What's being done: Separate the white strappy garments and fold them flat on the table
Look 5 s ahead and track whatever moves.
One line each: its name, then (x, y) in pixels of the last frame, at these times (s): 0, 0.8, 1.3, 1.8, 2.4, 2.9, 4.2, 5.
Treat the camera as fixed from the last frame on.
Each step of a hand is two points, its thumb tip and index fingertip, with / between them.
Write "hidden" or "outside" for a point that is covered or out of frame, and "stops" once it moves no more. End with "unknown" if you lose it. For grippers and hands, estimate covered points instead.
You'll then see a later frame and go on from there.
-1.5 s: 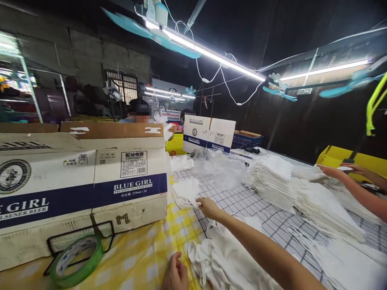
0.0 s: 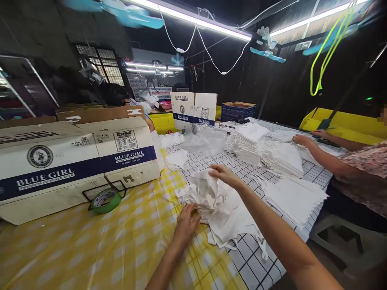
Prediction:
white strappy camisole: (204, 190) (174, 276) (175, 278) (162, 277) (177, 282) (167, 263) (117, 219) (106, 233)
left hand: (198, 215)/(197, 204) (151, 285)/(152, 269) (154, 276)/outside outside (161, 269)/(164, 252) outside/(163, 271) (37, 236)/(50, 228) outside/(28, 242)
right hand: (209, 173)/(209, 176) (192, 229)/(191, 227) (183, 247)/(189, 251) (189, 254)/(198, 258) (185, 246)/(187, 244) (170, 237)/(176, 236) (171, 174)/(177, 174) (173, 176)/(177, 178)

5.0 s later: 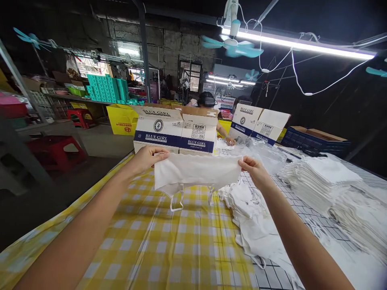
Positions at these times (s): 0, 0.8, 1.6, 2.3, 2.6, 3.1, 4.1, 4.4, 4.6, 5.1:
white strappy camisole: (197, 172) (186, 225) stops
left hand: (170, 156)/(170, 157) (165, 207)/(168, 201) (206, 241)/(216, 238) (208, 238)/(216, 234) (208, 244)/(216, 234) (189, 231)/(196, 219) unknown
right hand: (240, 161)/(240, 165) (223, 209)/(223, 211) (224, 273)/(224, 279) (241, 257)/(243, 261) (236, 282)/(238, 280) outside (183, 286)/(182, 289) (176, 289)/(181, 288) outside outside

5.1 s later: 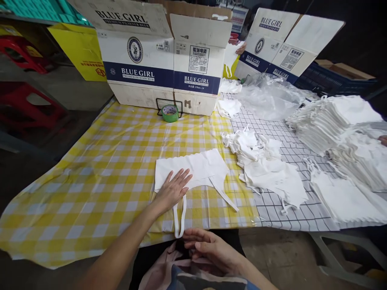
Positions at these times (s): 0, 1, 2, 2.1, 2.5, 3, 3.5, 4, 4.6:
white strappy camisole: (192, 171) (187, 149) (193, 189) (193, 189) (192, 188) (195, 175) stops
left hand: (187, 188)/(193, 176) (154, 145)/(151, 147) (153, 213)/(167, 206) (154, 213)/(168, 205) (152, 209)/(164, 202) (162, 161)/(163, 156) (173, 180)/(172, 174) (185, 203)/(183, 208) (182, 186)/(181, 191)
right hand: (198, 250)/(189, 234) (221, 139)/(219, 136) (237, 193)/(231, 193) (237, 193)/(231, 193) (237, 189)/(233, 189) (232, 158)/(233, 162) (232, 174)/(232, 169) (225, 195)/(222, 198) (227, 174)/(225, 177)

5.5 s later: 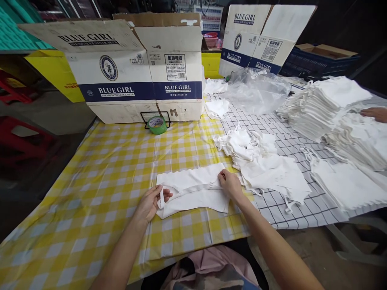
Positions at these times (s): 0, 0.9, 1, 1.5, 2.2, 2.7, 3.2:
left hand: (164, 187)/(164, 187) (147, 214)/(148, 211) (146, 214)/(147, 210) (157, 228)/(162, 226) (161, 226)/(166, 224) (161, 220)/(165, 216) (156, 202)/(154, 202)
right hand: (221, 175)/(220, 177) (237, 181)/(234, 179) (238, 181)/(235, 179) (239, 194)/(234, 191) (238, 202)/(230, 197) (240, 202)/(232, 193) (239, 184)/(237, 183)

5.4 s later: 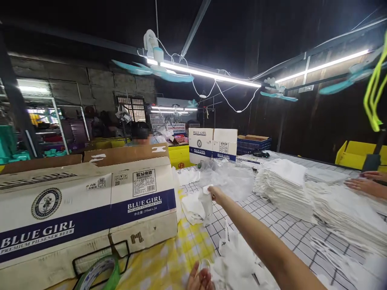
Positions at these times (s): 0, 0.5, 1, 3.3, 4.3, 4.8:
white strappy camisole: hidden hidden hidden (298, 240) outside outside
left hand: (201, 270)/(197, 255) (201, 272)/(200, 255) (200, 270)/(199, 256) (290, 216)/(291, 218) outside unknown

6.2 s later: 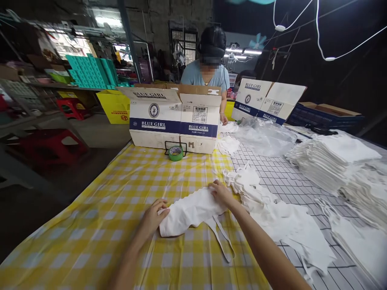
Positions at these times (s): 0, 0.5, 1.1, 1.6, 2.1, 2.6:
white strappy camisole: (192, 211) (188, 198) (197, 218) (200, 225) (202, 184) (199, 224)
left hand: (169, 209)/(167, 212) (159, 200)/(157, 203) (161, 193)/(161, 191) (170, 206)/(165, 209) (168, 180)/(165, 181) (160, 237)/(159, 240)
right hand: (215, 191)/(210, 187) (227, 184)/(226, 186) (237, 190)/(235, 187) (230, 204)/(231, 200) (238, 182)/(239, 184) (246, 237)/(241, 237)

